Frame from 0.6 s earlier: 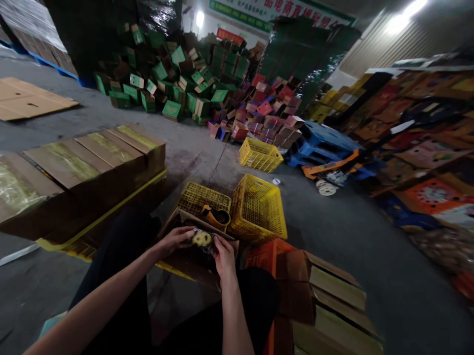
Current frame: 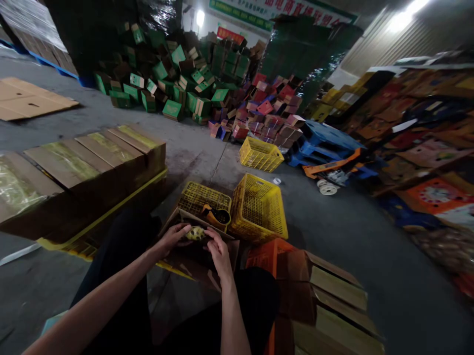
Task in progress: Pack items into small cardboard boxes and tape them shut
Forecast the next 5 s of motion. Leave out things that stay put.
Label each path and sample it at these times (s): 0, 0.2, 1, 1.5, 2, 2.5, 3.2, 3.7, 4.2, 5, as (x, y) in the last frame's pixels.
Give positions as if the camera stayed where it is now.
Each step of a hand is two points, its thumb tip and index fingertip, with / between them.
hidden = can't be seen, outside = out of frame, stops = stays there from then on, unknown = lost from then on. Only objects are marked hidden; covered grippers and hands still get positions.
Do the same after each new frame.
yellow and black plastic packet: (196, 234) (196, 236) (201, 238) (202, 238) (197, 247) hidden hidden hidden hidden hidden
left hand: (191, 226)/(193, 226) (192, 226)/(193, 229) (195, 232)/(199, 230) (193, 227)/(193, 232) (181, 253)/(180, 257) (186, 243)/(181, 249) (193, 230)/(196, 222) (193, 226)/(194, 226) (192, 225)/(192, 226) (195, 234)/(199, 229)
right hand: (207, 240)/(205, 232) (206, 239)/(206, 237) (213, 235)/(213, 235) (204, 243)/(207, 234) (204, 258)/(200, 256) (201, 251)/(197, 250) (201, 241)/(200, 234) (210, 235)/(205, 235) (214, 235)/(210, 233) (211, 236)/(207, 231)

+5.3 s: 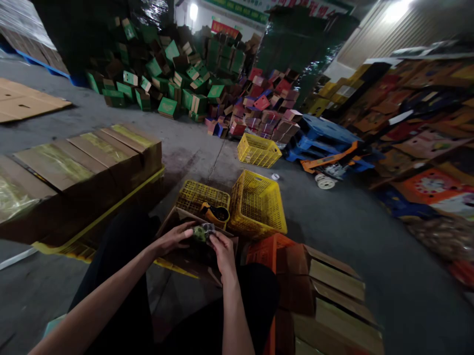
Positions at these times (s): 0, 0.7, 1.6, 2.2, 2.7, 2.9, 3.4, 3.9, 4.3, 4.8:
left hand: (192, 229)/(197, 222) (190, 228)/(193, 223) (187, 233)/(189, 229) (189, 236)/(195, 228) (191, 247)/(196, 222) (191, 246)/(196, 225) (190, 231)/(187, 231) (191, 229)/(193, 223) (189, 231)/(190, 222) (191, 235)/(192, 225)

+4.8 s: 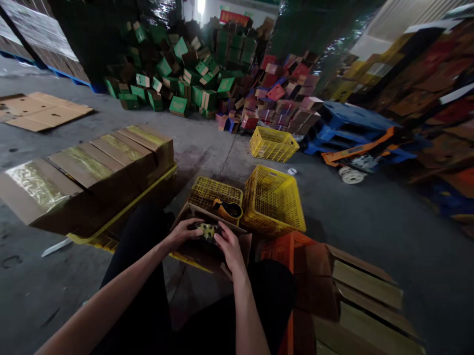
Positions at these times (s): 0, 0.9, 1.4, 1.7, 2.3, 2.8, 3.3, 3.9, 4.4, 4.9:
yellow and black plastic packet: (208, 232) (207, 232) (200, 231) (197, 239) hidden hidden hidden hidden hidden hidden
left hand: (203, 231)/(205, 222) (204, 236)/(207, 222) (198, 228)/(199, 223) (193, 239)/(198, 234) unknown
right hand: (215, 235)/(219, 221) (215, 232)/(214, 224) (223, 229)/(219, 226) (228, 230)/(225, 228) (219, 246)/(215, 250) (218, 248)/(218, 248) (216, 251)/(216, 250) unknown

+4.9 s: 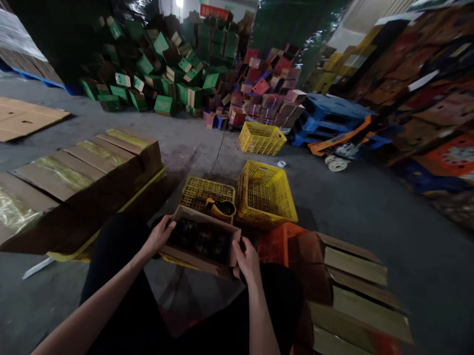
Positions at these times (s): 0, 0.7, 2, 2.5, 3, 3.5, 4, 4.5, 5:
small open cardboard box: (201, 242) (201, 231) (202, 221) stops
green and black plastic packet: hidden hidden hidden (207, 222) (201, 219) (202, 220) (196, 216) (189, 211) (190, 208)
left hand: (174, 223)/(176, 217) (184, 202)/(184, 201) (203, 229)/(207, 229) (208, 231)/(213, 220) (198, 219)/(200, 211) (205, 230)/(206, 218) unknown
right hand: (236, 242)/(237, 237) (237, 217)/(236, 218) (226, 230)/(220, 223) (214, 212)/(210, 215) (215, 226)/(209, 225) (205, 213)/(202, 212) (201, 239)/(203, 222) (221, 224)/(215, 224) (192, 231)/(190, 223)

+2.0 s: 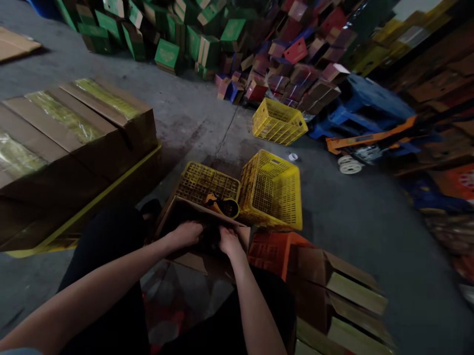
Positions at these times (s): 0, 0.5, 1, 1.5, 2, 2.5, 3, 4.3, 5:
green and black plastic packet: hidden (205, 231) (198, 224) (199, 228) (192, 224) (184, 220) (186, 214) (192, 224) (190, 226)
left hand: (199, 235)/(203, 233) (204, 244)/(213, 227) (195, 225)/(197, 212) (201, 241)/(204, 222) unknown
right hand: (226, 239)/(219, 227) (216, 221)/(209, 220) (213, 230)/(207, 227) (204, 222)/(200, 218) (195, 243)/(199, 221) (222, 234)/(214, 233) (185, 235)/(184, 223) (224, 235)/(215, 226) (215, 240)/(205, 232)

